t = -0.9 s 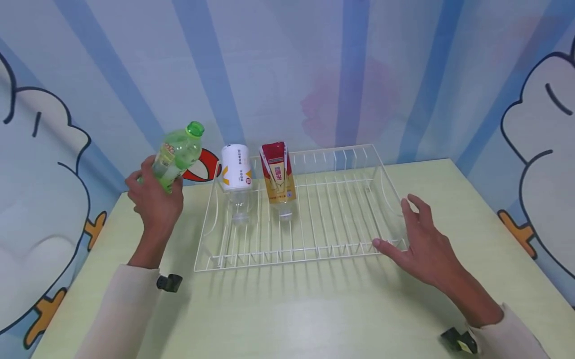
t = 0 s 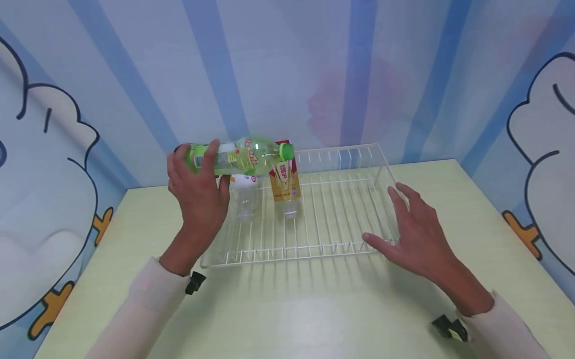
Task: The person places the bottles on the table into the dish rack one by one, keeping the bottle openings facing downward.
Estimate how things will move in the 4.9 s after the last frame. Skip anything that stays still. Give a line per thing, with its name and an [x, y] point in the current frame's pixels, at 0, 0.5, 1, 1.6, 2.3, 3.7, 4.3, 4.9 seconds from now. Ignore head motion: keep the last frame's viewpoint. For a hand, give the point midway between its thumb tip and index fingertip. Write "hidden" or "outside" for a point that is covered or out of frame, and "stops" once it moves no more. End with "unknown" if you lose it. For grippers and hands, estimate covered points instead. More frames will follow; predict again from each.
green tea plastic bottle: [235, 158] [268, 169] [289, 180] [305, 186] [311, 179] [299, 173] [295, 167] [308, 164]
left hand: [225, 159] [258, 167] [276, 176] [292, 181] [285, 177] [277, 160] [278, 154] [294, 148]
right hand: [371, 210] [354, 203] [344, 204] [339, 206] [348, 204] [347, 209] [378, 215] [383, 214]

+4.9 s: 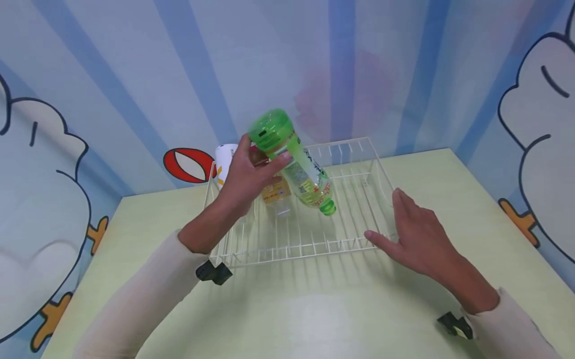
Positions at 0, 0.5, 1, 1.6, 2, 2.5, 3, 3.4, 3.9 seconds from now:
green tea plastic bottle: [294, 163] [309, 162] [311, 163] [317, 162] [317, 162] [325, 163] [326, 163] [327, 163] [318, 162]
left hand: [279, 147] [300, 141] [304, 141] [309, 140] [308, 142] [311, 151] [313, 156] [320, 159] [312, 159]

